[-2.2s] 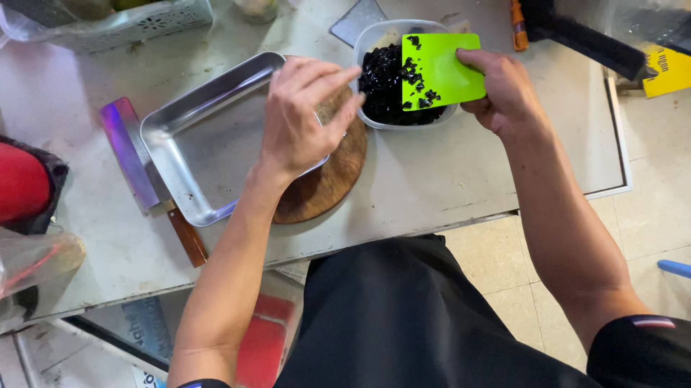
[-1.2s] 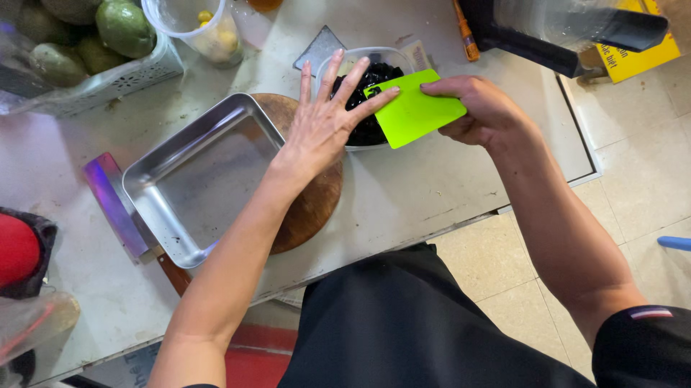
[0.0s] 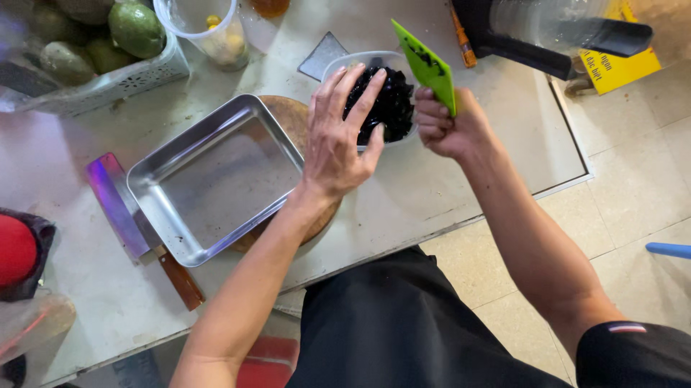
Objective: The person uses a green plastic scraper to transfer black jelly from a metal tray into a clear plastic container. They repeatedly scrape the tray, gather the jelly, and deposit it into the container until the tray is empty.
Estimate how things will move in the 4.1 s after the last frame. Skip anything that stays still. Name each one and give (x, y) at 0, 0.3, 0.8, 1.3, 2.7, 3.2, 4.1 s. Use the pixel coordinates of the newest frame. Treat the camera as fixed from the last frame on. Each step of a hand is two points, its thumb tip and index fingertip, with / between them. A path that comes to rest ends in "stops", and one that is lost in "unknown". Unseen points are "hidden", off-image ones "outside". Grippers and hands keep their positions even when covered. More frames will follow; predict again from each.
green plastic scraper: (425, 67) (415, 81) (411, 53) (428, 21) (413, 39) (413, 52) (413, 34)
rectangular metal tray: (216, 179) (216, 179) (216, 179) (216, 179) (216, 45) (272, 62) (272, 68)
left hand: (382, 128)/(380, 75) (354, 95)/(365, 83) (391, 124)/(404, 41) (360, 106)/(407, 18) (281, 72)/(278, 65) (329, 57)/(329, 38) (326, 70)/(327, 47)
right hand: (431, 76)/(430, 92) (434, 78)/(420, 88) (439, 64)/(433, 50) (452, 23)/(452, 4) (433, 25)/(430, 17) (432, 12)/(420, 2) outside

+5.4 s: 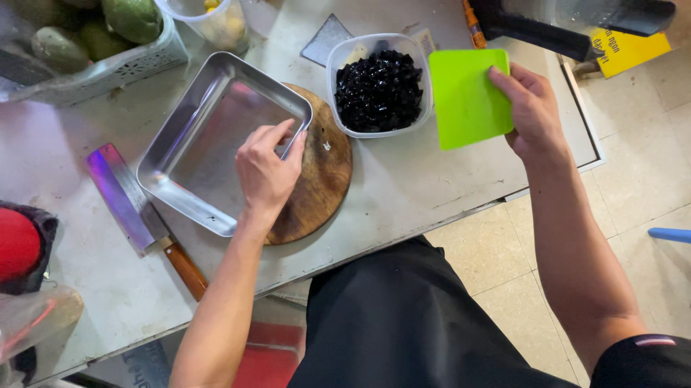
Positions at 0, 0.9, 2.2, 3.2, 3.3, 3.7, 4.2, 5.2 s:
rectangular metal tray: (221, 142) (168, 128) stops
clear plastic container of black jelly: (379, 86) (367, 100) (355, 77) (331, 16) stops
stack of banknotes: (424, 45) (424, 45) (424, 45) (460, 16) (518, 24) outside outside outside
left hand: (302, 133)/(291, 120) (325, 128)/(324, 98) (321, 114)/(315, 75) (459, 28)/outside (480, 41)/outside outside outside outside
right hand: (499, 69)/(484, 66) (403, 113)/(395, 93) (414, 86)/(408, 70) (471, 12)/outside (522, 27)/outside outside outside outside

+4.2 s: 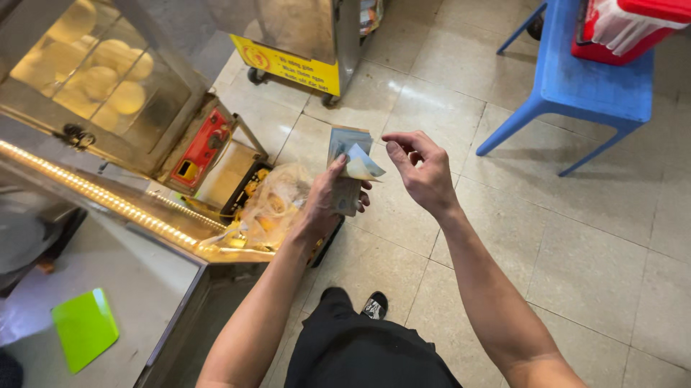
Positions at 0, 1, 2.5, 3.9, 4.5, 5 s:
stack of banknotes: (349, 169) outside (290, 114) (167, 366) (47, 385) hidden
metal-framed glass cabinet door: hidden hidden (228, 266) (228, 266) outside outside
left hand: (339, 154)/(365, 170) outside/(353, 2) (292, 131)/(298, 132) outside outside outside
right hand: (387, 146)/(384, 138) outside (273, 129)/(244, 136) (179, 323)/(180, 327) (76, 363)/(74, 365) (108, 340)/(110, 343)

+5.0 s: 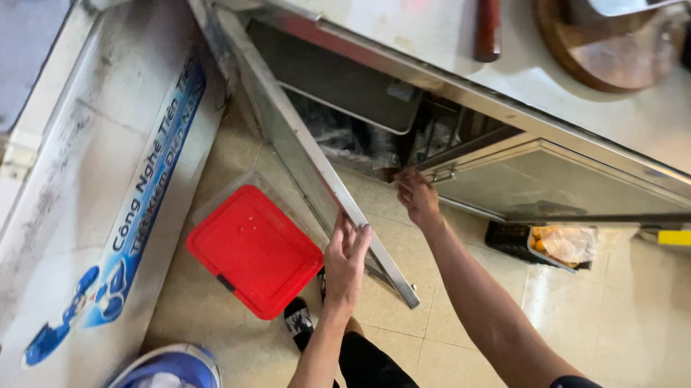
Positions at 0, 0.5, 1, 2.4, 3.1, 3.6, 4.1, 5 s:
clear plastic container of black jelly: (660, 101) (660, 101) (660, 101) (660, 101) (660, 101) (668, 119) outside outside
metal-framed glass cabinet door: (313, 172) (362, 165) (274, 165) stops
left hand: (364, 228)/(346, 203) (442, 167)/(433, 167) (448, 191)/(445, 191) (661, 88)/(638, 85) (673, 103)/(651, 99) (658, 101)/(630, 118) outside/(664, 117) outside
right hand: (409, 165)/(402, 165) (536, 205)/(524, 193) (603, 166)/(590, 155) (673, 174)/(646, 164) (680, 164)/(654, 159) outside outside outside

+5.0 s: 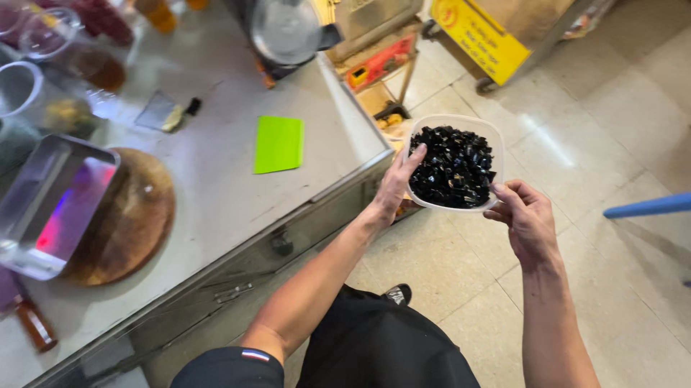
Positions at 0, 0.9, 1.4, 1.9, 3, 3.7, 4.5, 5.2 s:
clear plastic container of black jelly: (453, 164) (670, 144) outside outside hidden hidden outside outside
left hand: (419, 146)/(420, 141) (615, 118)/(615, 129) outside outside unknown
right hand: (497, 187)/(494, 190) (686, 205)/(663, 202) outside outside unknown

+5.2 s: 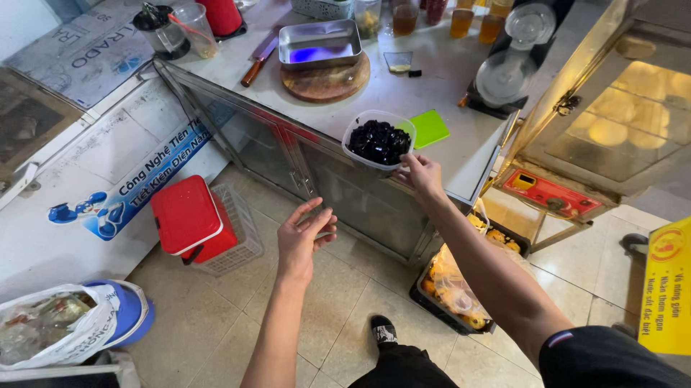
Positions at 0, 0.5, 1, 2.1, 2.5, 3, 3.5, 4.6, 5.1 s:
green plastic scraper: (425, 128) (425, 128) (431, 132) (440, 130) (439, 130) (464, 113) (417, 110) stops
clear plastic container of black jelly: (379, 141) (387, 79) (385, 49) stops
small piece of black jelly: (415, 73) (415, 73) (415, 73) (419, 98) (414, 93) (406, 86) (407, 83) (399, 88) (392, 90)
left hand: (326, 214)/(323, 201) (366, 135)/(370, 134) (387, 62)/(391, 66) (414, 86)/(414, 89) (413, 94)/(418, 93) (406, 71)/(410, 75) (399, 71)/(408, 71) (394, 77)/(402, 74) (389, 75)/(395, 74)
right hand: (406, 155)/(403, 158) (415, 111)/(412, 121) (423, 137)/(456, 123) (445, 127)/(451, 126) (444, 127)/(449, 128) (479, 107)/(481, 107) (422, 95)/(432, 91) (403, 79)/(404, 81) (408, 86)/(406, 87)

